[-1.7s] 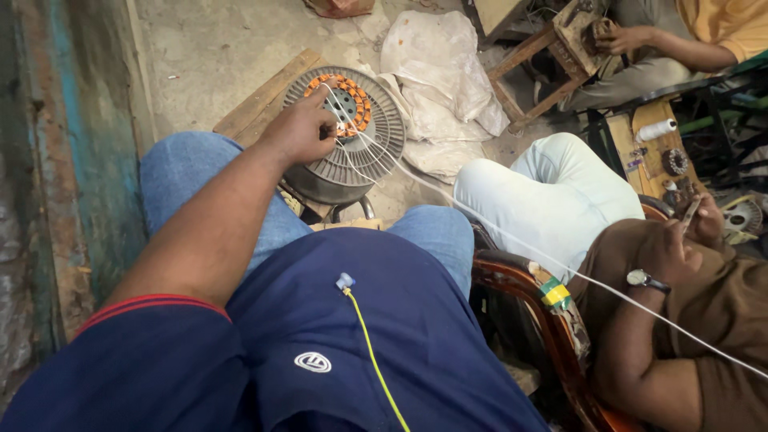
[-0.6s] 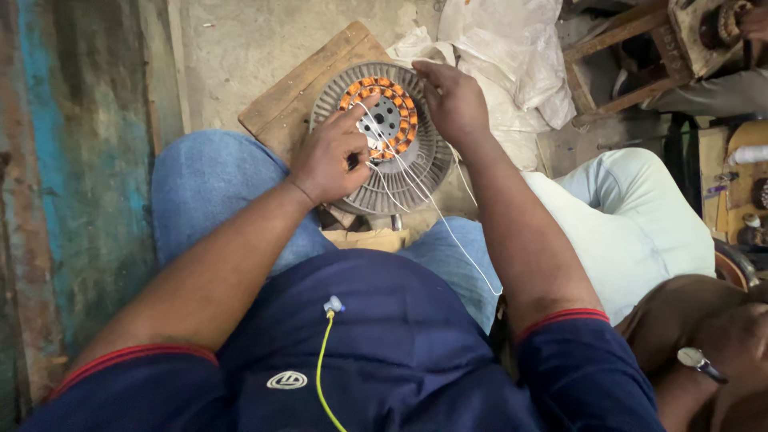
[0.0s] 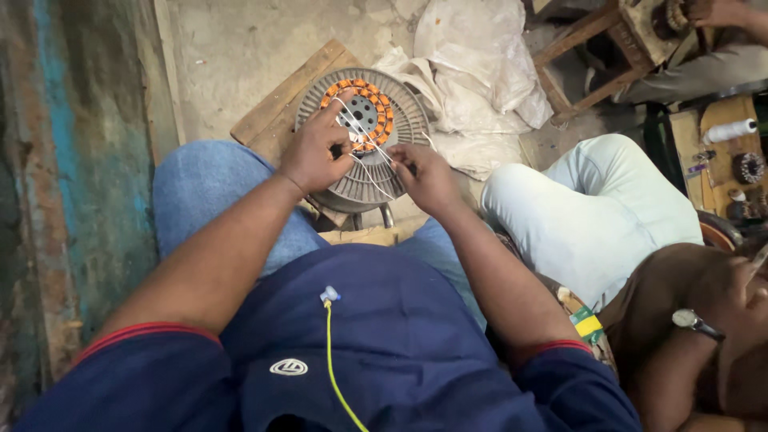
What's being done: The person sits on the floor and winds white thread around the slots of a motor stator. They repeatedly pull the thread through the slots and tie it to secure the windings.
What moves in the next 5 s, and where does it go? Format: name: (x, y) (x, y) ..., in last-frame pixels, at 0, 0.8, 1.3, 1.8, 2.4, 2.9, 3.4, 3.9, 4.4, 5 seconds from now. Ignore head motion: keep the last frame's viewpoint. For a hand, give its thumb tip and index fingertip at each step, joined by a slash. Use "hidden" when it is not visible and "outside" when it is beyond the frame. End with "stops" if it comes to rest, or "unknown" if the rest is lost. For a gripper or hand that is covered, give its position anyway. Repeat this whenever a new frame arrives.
white thread: (378, 150) (415, 180) (427, 189) (428, 198) (435, 198) (433, 204) (422, 195) (371, 121) (375, 142) (377, 150)
motor stator with copper windings: (358, 115) (358, 115) (358, 115) (358, 115) (358, 115) (358, 115) (358, 115) (358, 115) (358, 115) (368, 131)
left hand: (347, 154)/(339, 152) (365, 117)/(363, 117) (381, 44)/(379, 39) unknown
right hand: (393, 164)/(392, 150) (465, 214)/(461, 208) (490, 235)/(488, 232) (518, 284)/(517, 280) (554, 318)/(551, 310) (548, 325)/(543, 317) (474, 223)/(485, 196) (371, 144)/(372, 138) (376, 134)/(377, 134) (375, 134)/(378, 127)

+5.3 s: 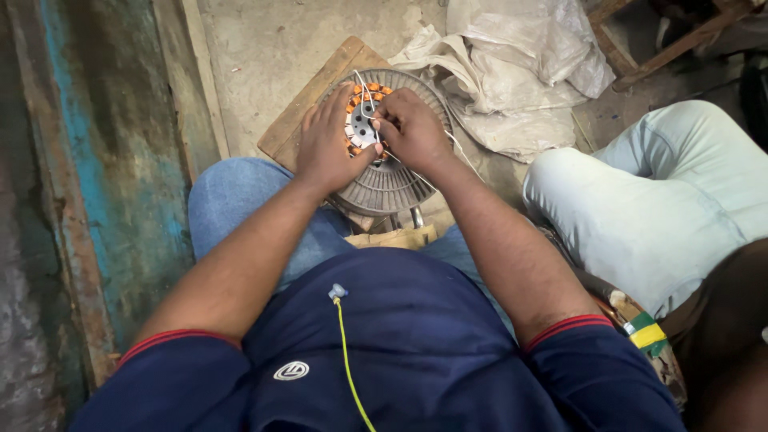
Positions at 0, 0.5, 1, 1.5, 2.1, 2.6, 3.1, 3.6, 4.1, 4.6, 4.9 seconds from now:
white thread: (378, 139) (390, 155) (438, 168) (441, 199) (396, 160) (400, 205) (408, 182) (390, 165) (392, 169) (385, 170) (375, 167)
left hand: (379, 151)/(346, 85) (377, 147)/(350, 86) (375, 147)/(348, 83) (375, 145)/(349, 84) (375, 147)/(350, 86) (376, 145)/(352, 87) (367, 137)/(352, 89) (378, 170)/(378, 145) stops
right hand: (377, 125)/(381, 118) (396, 163)/(403, 141) (505, 210)/(504, 202) (644, 211)/(672, 182) (398, 172)/(399, 160) (430, 247)/(421, 242) (430, 196)/(437, 163) (395, 177)/(388, 171) (397, 180)/(386, 175) (390, 186)/(385, 182) (384, 176)/(378, 175)

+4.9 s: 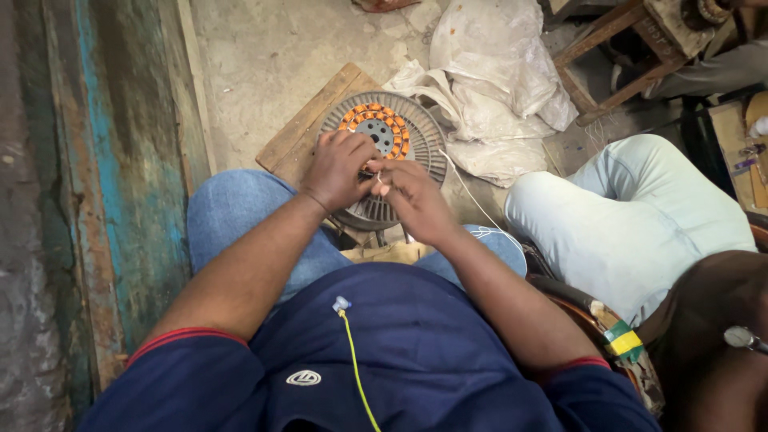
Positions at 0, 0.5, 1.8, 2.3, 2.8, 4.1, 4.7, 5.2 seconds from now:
white thread: (379, 179) (398, 184) (390, 175) (387, 172) (392, 203) (380, 211) (385, 225) (388, 225)
left hand: (383, 182)/(375, 157) (373, 180)/(375, 156) (377, 178)/(377, 156) (381, 178)/(376, 152) (391, 163)/(378, 150) (362, 160)/(384, 123) (371, 160)/(374, 147) (374, 162)/(374, 152)
right hand: (388, 187)/(381, 187) (397, 168)/(387, 172) (399, 172)/(387, 179) (402, 182)/(393, 184) (403, 251)/(398, 243) (399, 240)/(394, 232) (432, 225)/(431, 204) (431, 168)/(437, 148)

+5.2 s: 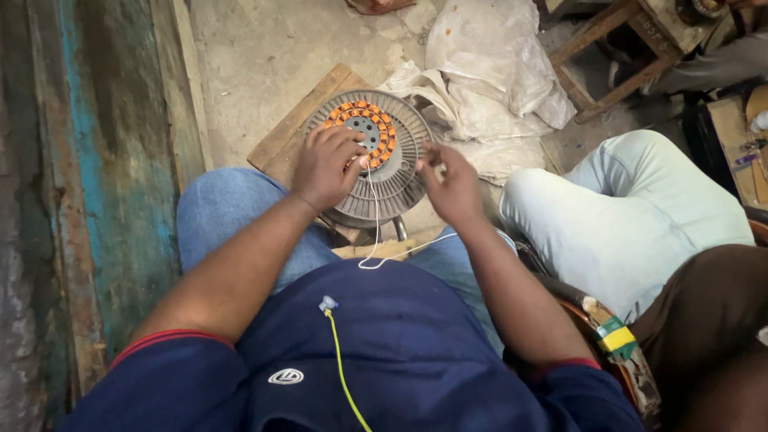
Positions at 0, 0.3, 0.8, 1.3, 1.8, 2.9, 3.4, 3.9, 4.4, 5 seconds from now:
white thread: (378, 222) (377, 223) (375, 221) (365, 220) (366, 225) stops
left hand: (363, 160)/(363, 150) (356, 181)/(363, 148) (370, 182)/(368, 156) (362, 165)/(364, 159) (361, 161)/(361, 157) stops
right hand: (419, 165)/(425, 146) (416, 141)/(417, 121) (417, 131)/(415, 121) (421, 133)/(418, 120) (423, 141)/(418, 128) (420, 142)/(416, 131) (420, 142)/(417, 135) (401, 162)/(403, 153) (387, 172)/(385, 162) (377, 159)/(374, 148)

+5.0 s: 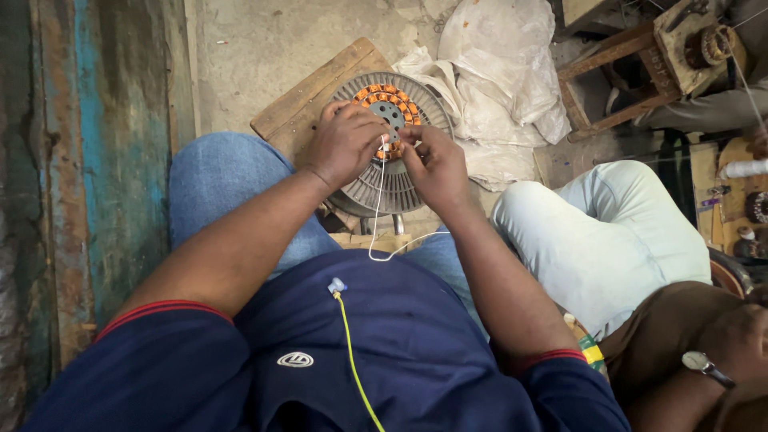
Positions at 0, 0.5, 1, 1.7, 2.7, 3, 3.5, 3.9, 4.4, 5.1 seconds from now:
white thread: (377, 216) (378, 214) (379, 216) (382, 218) (384, 215) (384, 216) (383, 214) (382, 215) (383, 215) (383, 200)
right hand: (405, 147)/(404, 134) (420, 128)/(419, 120) (419, 138)/(417, 130) (419, 139)/(417, 130) (406, 128)/(399, 130) (399, 132)/(397, 121) (395, 133)/(395, 105) (418, 138)/(415, 123) (398, 166)/(397, 155) (395, 158)/(401, 153)

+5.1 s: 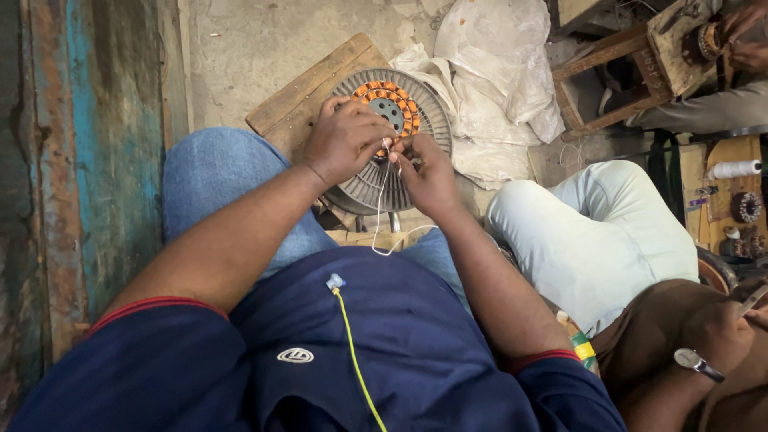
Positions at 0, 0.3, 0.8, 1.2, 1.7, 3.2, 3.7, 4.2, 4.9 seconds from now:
white thread: (380, 198) (380, 197) (379, 194) (383, 183) (388, 176) (438, 185) (469, 203) (495, 231) (477, 279)
left hand: (384, 140)/(392, 135) (384, 143)/(392, 136) (390, 146)/(395, 139) (394, 139)/(401, 132) (396, 138)/(398, 135) (392, 122)/(378, 127) (392, 125)/(380, 131) (392, 123)/(380, 129) (392, 119)/(381, 124)
right hand: (392, 156)/(399, 151) (392, 156)/(398, 152) (392, 158)/(396, 155) (389, 155)/(395, 151) (392, 161)/(399, 156) (517, 255)/(520, 250) (739, 341)/(734, 332) outside/(765, 289) outside

